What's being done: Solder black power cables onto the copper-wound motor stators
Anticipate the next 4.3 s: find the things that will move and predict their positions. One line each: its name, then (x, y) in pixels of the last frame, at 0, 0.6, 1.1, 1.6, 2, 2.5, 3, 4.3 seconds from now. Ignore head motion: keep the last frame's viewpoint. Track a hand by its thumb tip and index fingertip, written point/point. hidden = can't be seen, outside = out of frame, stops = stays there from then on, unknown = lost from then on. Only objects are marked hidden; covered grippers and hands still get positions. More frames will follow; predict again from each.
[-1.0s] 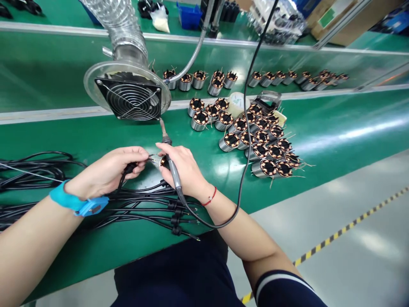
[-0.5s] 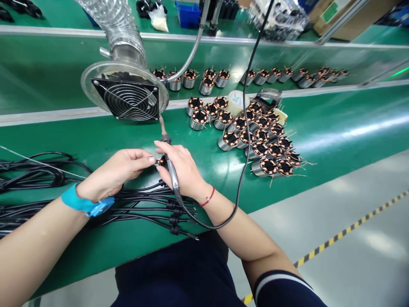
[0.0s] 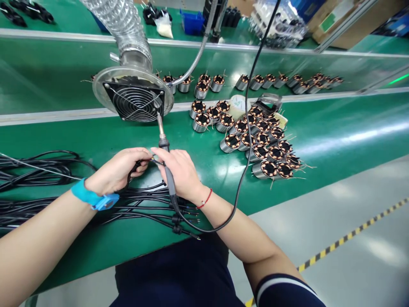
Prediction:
soldering iron: (167, 160) (176, 158) (195, 147) (206, 112) (195, 140) (182, 158) (181, 158) (187, 156)
copper-wound motor stator: (165, 163) (163, 164) (143, 149) (104, 125) stops
copper-wound motor stator: (201, 122) (201, 122) (201, 122) (201, 123) (179, 147) (169, 163) (169, 164) (175, 153)
black power cable: (132, 171) (133, 173) (99, 164) (95, 137) stops
left hand: (155, 156)/(148, 161) (156, 158)/(153, 166) (122, 132)/(125, 139) (142, 145)/(151, 150) (154, 150)/(154, 158) (155, 151)/(153, 159) (161, 151)/(162, 157) (165, 159)/(168, 168)
right hand: (160, 165)/(150, 149) (167, 161)/(162, 142) (185, 142)/(182, 127) (203, 123)/(197, 115) (190, 143)/(181, 126) (170, 172)/(167, 152) (169, 173)/(166, 152) (173, 161)/(171, 142)

